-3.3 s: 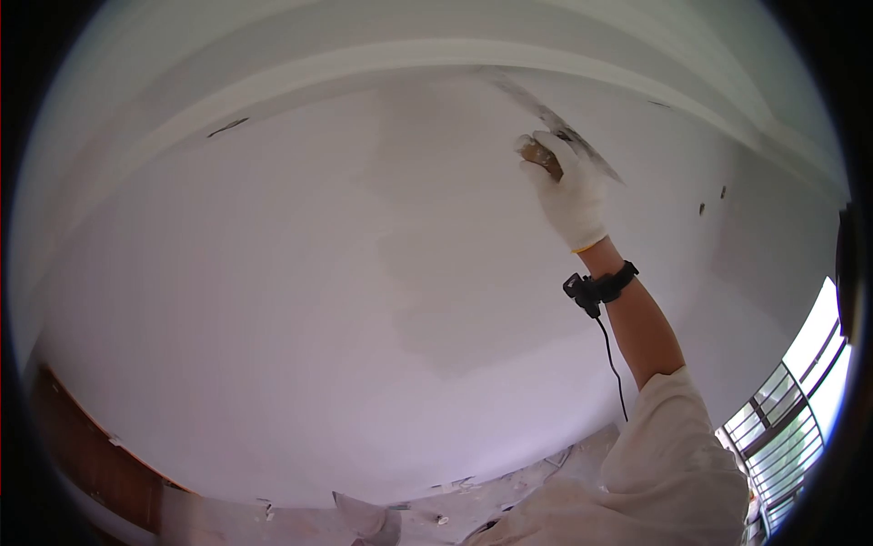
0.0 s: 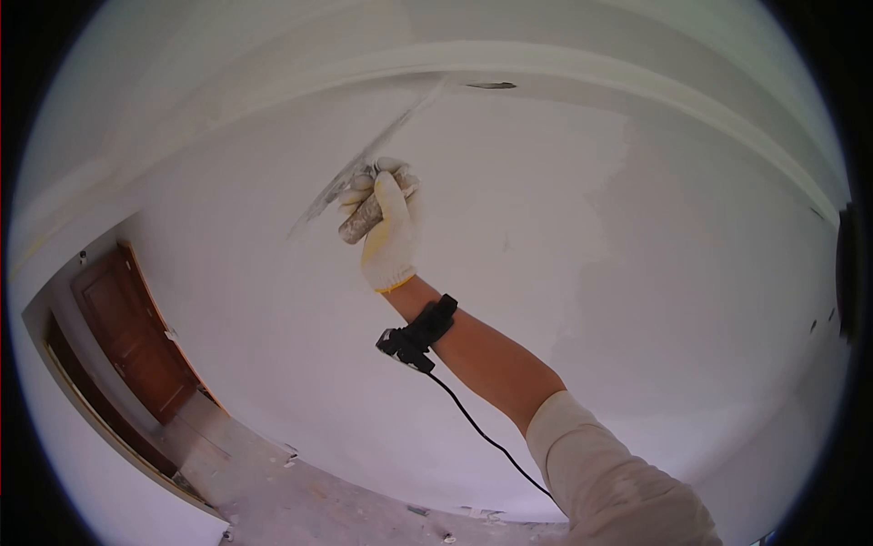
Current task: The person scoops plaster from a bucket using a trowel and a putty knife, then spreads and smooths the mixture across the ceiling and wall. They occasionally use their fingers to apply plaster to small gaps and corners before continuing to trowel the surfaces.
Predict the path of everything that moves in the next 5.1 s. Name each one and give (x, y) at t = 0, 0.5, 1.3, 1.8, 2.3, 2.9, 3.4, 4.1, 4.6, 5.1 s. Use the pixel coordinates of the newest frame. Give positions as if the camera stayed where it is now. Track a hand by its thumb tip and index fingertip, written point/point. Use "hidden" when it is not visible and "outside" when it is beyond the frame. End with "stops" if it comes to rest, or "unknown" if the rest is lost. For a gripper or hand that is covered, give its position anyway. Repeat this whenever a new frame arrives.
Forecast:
rectangular steel plastering trowel: hidden (419, 347) (539, 459) (654, 410) (627, 481) (605, 505) (605, 499) (633, 445) (642, 461) (644, 469)
wide putty knife: hidden (422, 545) (461, 384) (388, 464) (401, 417) outside outside (538, 512) (555, 510) (556, 511)

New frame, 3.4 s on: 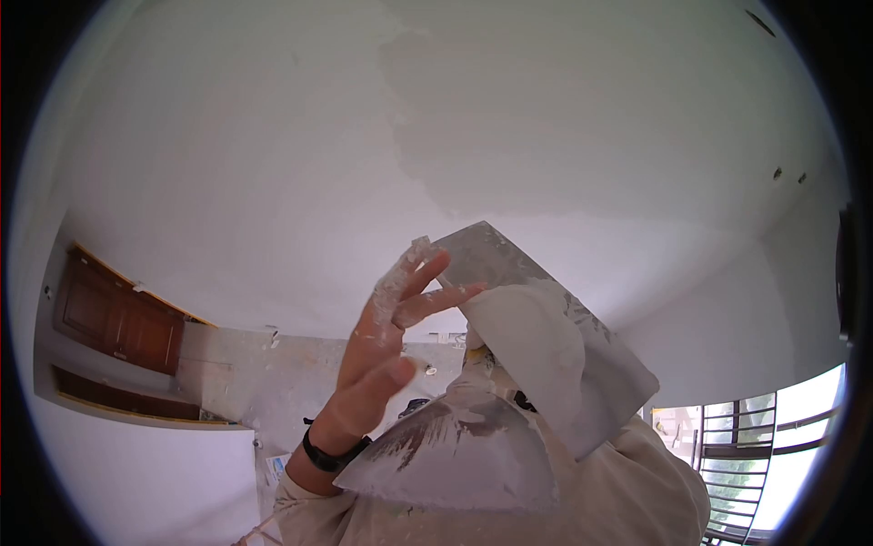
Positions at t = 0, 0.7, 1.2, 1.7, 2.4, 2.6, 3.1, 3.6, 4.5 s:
rectangular steel plastering trowel: (546, 334) (569, 285) (577, 301) (582, 307) (569, 300) (561, 308) (560, 305) (550, 313) (567, 345)
wide putty knife: (457, 448) (500, 344) (512, 342) (515, 343) (500, 332) (485, 336) (481, 332) (477, 333) (451, 347)
left hand: (414, 363)/(418, 244) (193, 24)/(143, 21) (184, 27)/(136, 31) (190, 18)/(139, 27) (197, 26)/(161, 28) (193, 23)/(163, 29) (203, 17)/(169, 19) (206, 9)/(192, 16) unknown
right hand: (486, 323)/(492, 297) (498, 327)/(499, 302) (539, 330)/(534, 302) (535, 332)/(536, 316) (531, 324)/(525, 318) (517, 339)/(522, 326) (505, 345)/(513, 316) (505, 353)/(509, 326) (493, 382)/(515, 346)

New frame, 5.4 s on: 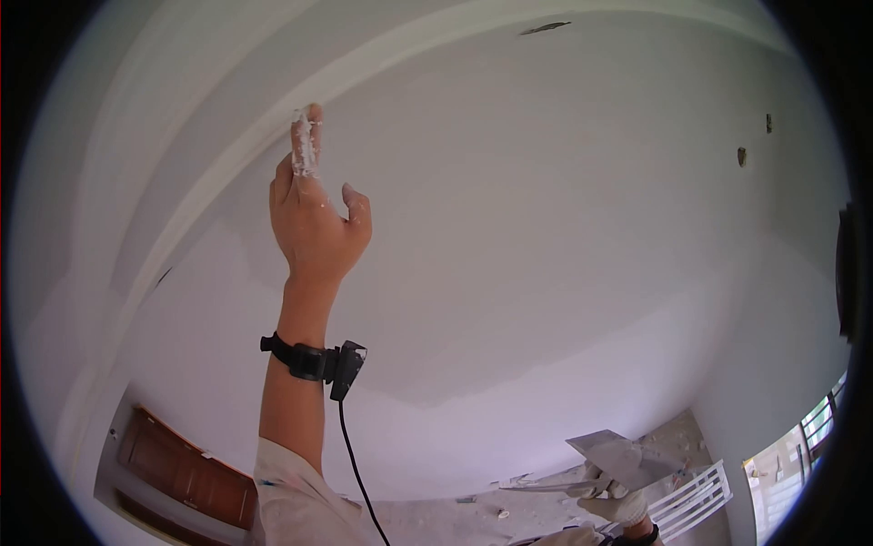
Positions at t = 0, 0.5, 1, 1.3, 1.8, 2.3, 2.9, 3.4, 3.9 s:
rectangular steel plastering trowel: (622, 459) (643, 450) (628, 439) (635, 453) (649, 483) (652, 485) (657, 472) (653, 479) (674, 462)
wide putty knife: (546, 487) (576, 480) (567, 466) (583, 497) (558, 536) outside (581, 516) (574, 518) (598, 501)
left hand: (343, 188)/(308, 115) (356, 180)/(383, 108) (329, 208)/(367, 158) (405, 210)/(459, 152) (561, 469)/(566, 384) (565, 428)/(601, 381) (450, 204)/(380, 134) (461, 185)/(413, 111) (470, 169)/(480, 92)
right hand: (583, 502)/(590, 475) (604, 495)/(613, 469) (595, 483)/(602, 459) (599, 486)/(607, 464) (608, 496)/(614, 473) (616, 496)/(622, 471) (631, 489)/(629, 476) (612, 512)/(625, 484) (627, 503)/(641, 478)

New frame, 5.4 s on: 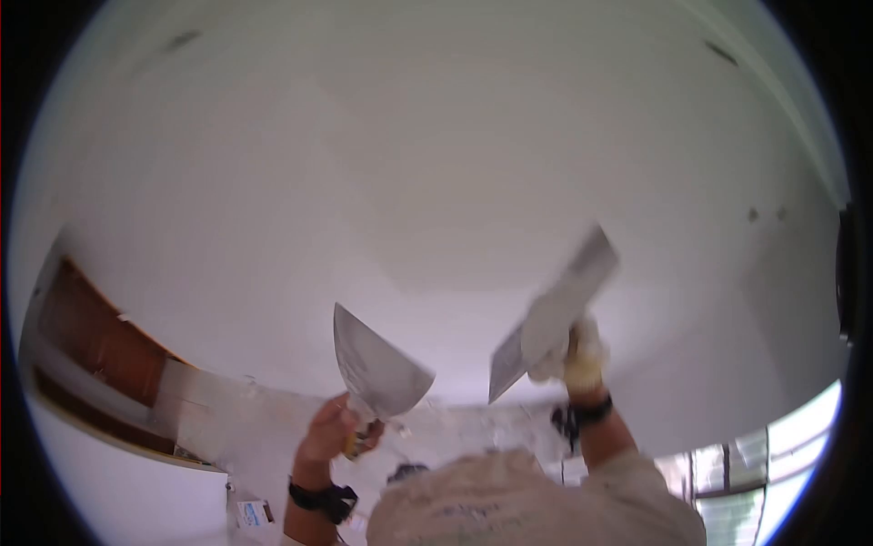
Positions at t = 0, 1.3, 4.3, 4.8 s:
rectangular steel plastering trowel: (552, 314) (490, 365) hidden hidden
wide putty knife: (375, 371) (344, 385) hidden hidden
left hand: (358, 415)/(385, 402) (341, 430)/(339, 424) unknown
right hand: (577, 336)/(554, 332) (500, 390)/(495, 396) unknown

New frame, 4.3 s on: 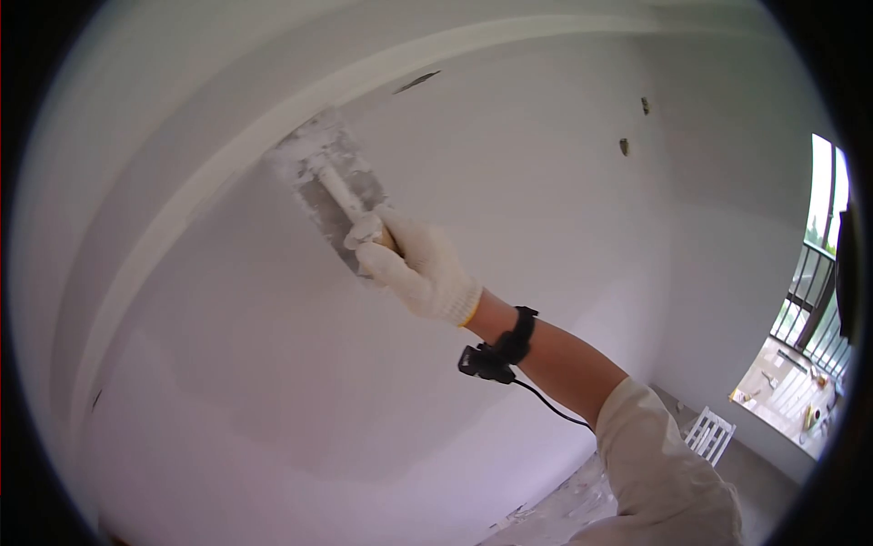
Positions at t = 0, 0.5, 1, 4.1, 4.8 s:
rectangular steel plastering trowel: hidden hidden (514, 497) outside (448, 445)
wide putty knife: hidden hidden (429, 529) outside (462, 480)

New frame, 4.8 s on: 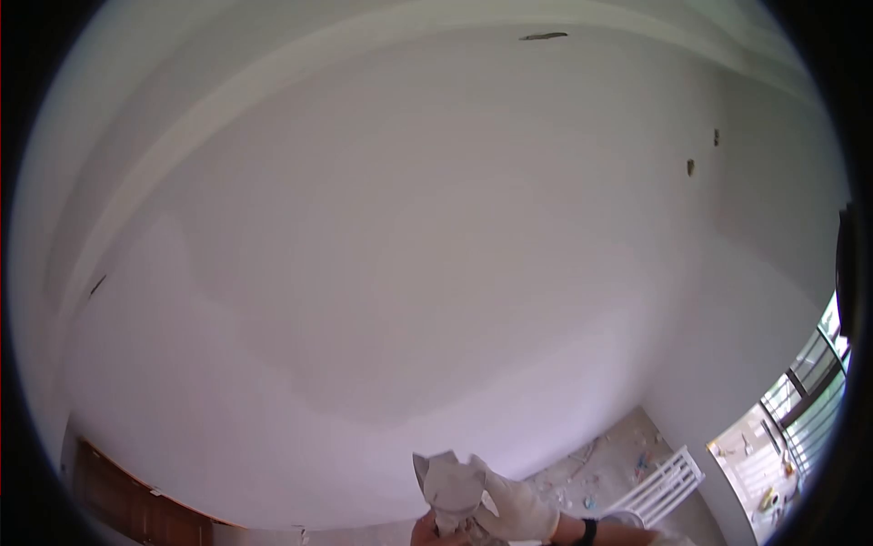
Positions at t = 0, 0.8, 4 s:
rectangular steel plastering trowel: (450, 461) (402, 511) (479, 419)
wide putty knife: (449, 491) (431, 499) (385, 399)
left hand: (463, 530)/(459, 509) (468, 525)/(457, 517) (379, 424)/(384, 415)
right hand: (470, 508)/(468, 469) (464, 533)/(452, 507) (492, 428)/(491, 425)

